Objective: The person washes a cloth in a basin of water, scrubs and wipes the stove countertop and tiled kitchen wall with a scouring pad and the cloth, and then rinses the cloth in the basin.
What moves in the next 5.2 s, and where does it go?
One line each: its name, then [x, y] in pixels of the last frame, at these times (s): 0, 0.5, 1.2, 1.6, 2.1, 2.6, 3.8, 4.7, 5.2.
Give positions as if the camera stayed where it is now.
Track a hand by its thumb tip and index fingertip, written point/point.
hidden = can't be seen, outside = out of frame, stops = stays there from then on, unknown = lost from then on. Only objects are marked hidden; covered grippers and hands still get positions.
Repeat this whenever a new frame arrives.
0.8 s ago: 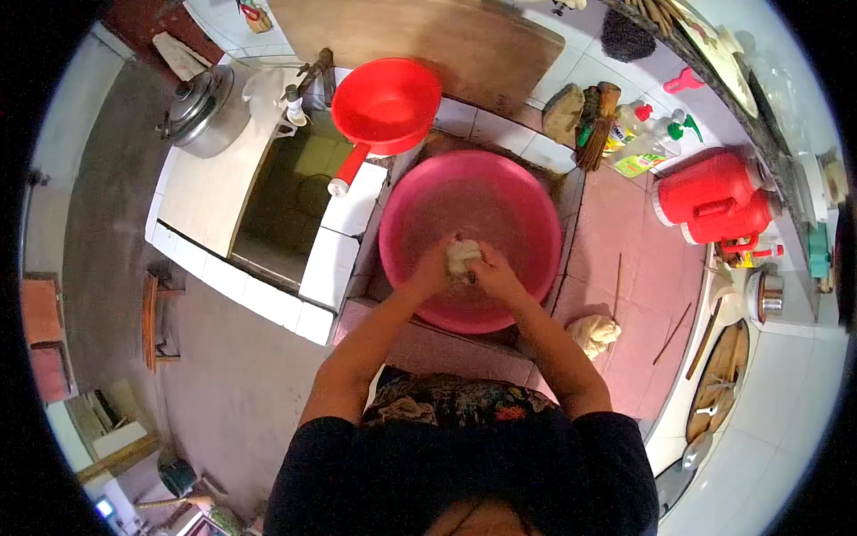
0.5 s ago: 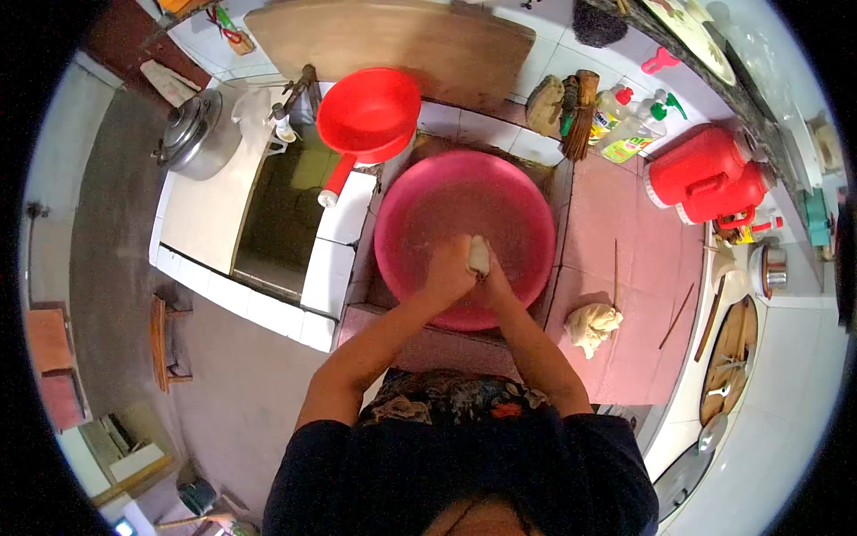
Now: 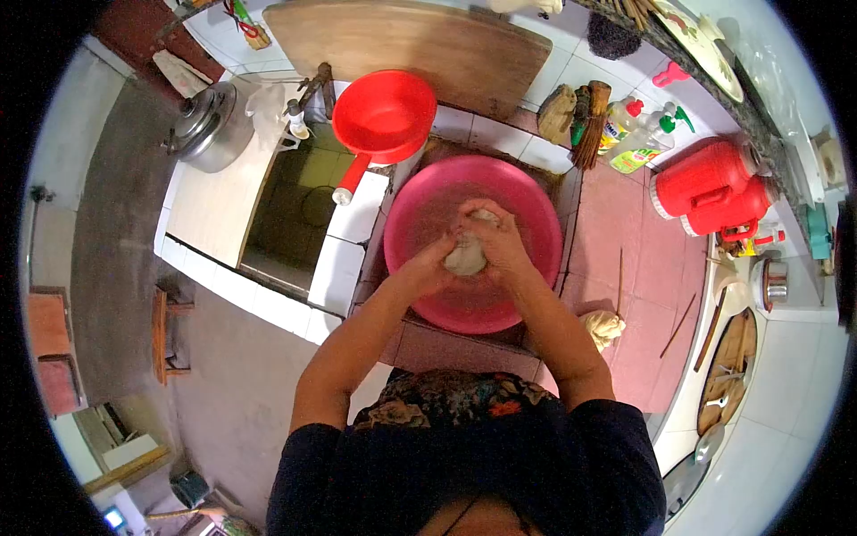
grey-white wet cloth: [466, 252] [485, 196] [483, 254] [590, 329] [593, 313] [593, 314] [592, 315] [595, 316] [509, 350]
pink plastic basin: [473, 244] [473, 244] [473, 244] [470, 243] [472, 233] [497, 210] [471, 241] stops
red plastic water ladle: [382, 119] [382, 119] [382, 119] [382, 119] [382, 119] [382, 119] [382, 119] [296, 205] [316, 219]
left hand: [460, 234]/[475, 234] [517, 235]/[518, 209] [481, 277]/[476, 236] [399, 276]/[393, 263] [429, 249]/[430, 219] [459, 268]/[463, 274] [332, 179]/[341, 184] [298, 242]/[293, 240] [309, 232]/[308, 234]
right hand: [464, 218]/[460, 213] [469, 176]/[446, 163] [496, 225]/[494, 219] [572, 348]/[589, 319] [593, 326]/[606, 305] [593, 327]/[606, 306] [588, 326]/[605, 303] [603, 332]/[613, 312] [525, 331]/[531, 319]

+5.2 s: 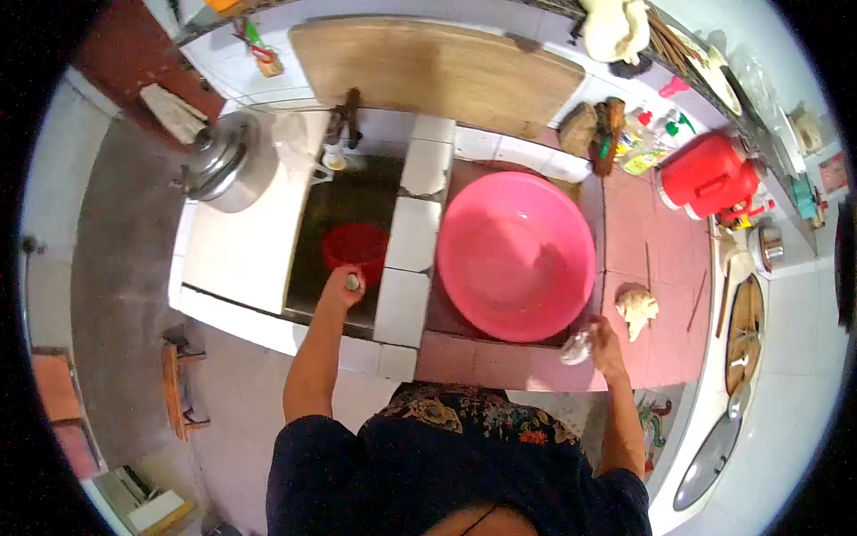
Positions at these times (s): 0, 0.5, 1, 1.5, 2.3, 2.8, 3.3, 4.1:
grey-white wet cloth: [577, 347] [514, 267] [491, 279] [492, 280] [515, 276] [499, 267] [503, 262] [509, 254]
red plastic water ladle: [355, 252] [338, 256] [422, 236] [407, 207] [349, 250] [353, 261] [463, 250] [406, 183]
left hand: [354, 267]/[353, 268] [337, 341]/[336, 333] [423, 332]/[415, 306] [400, 318]/[386, 288] [368, 260]/[370, 261] [378, 334]/[371, 331] [485, 334]/[466, 305] [415, 262]/[428, 253]
right hand: [590, 328]/[591, 317] [513, 262]/[508, 254] [486, 256]/[483, 252] [490, 271]/[492, 268] [529, 266]/[535, 267] [507, 249]/[508, 245] [455, 300]/[452, 293] [534, 223]/[506, 225]

